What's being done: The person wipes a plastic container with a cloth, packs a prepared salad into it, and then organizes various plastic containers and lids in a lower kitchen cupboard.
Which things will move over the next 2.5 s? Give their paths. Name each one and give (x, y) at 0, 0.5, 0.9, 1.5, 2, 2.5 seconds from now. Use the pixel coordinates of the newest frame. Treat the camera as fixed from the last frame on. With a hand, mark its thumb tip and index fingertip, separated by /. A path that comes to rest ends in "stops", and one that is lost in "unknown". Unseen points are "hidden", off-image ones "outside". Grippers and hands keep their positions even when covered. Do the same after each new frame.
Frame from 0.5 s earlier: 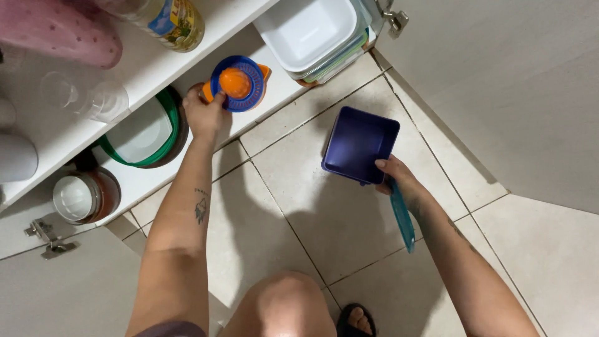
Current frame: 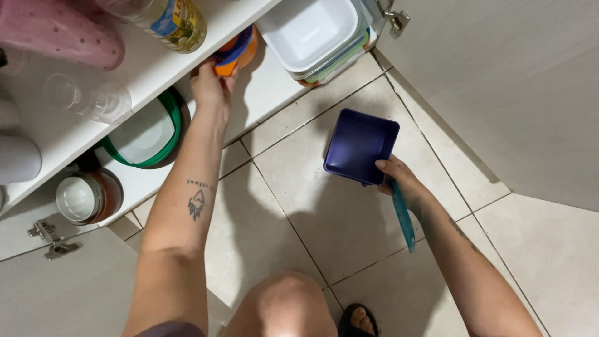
orange and blue citrus juicer: (234, 47) (258, 30) (273, 25) (284, 9) stops
dark blue square plastic container: (361, 146) (361, 146) (359, 146) (361, 146) (347, 125) (316, 42)
left hand: (215, 61)/(221, 59) (258, 49)/(258, 58) (286, 45)/(294, 51) (278, 11)/(286, 30) (325, 135)/(318, 106) (291, 41)/(280, 35)
right hand: (375, 163)/(374, 165) (374, 163)/(374, 163) (373, 163)/(372, 162) (374, 163)/(376, 164) (372, 146)/(360, 139) (375, 149)/(361, 147)

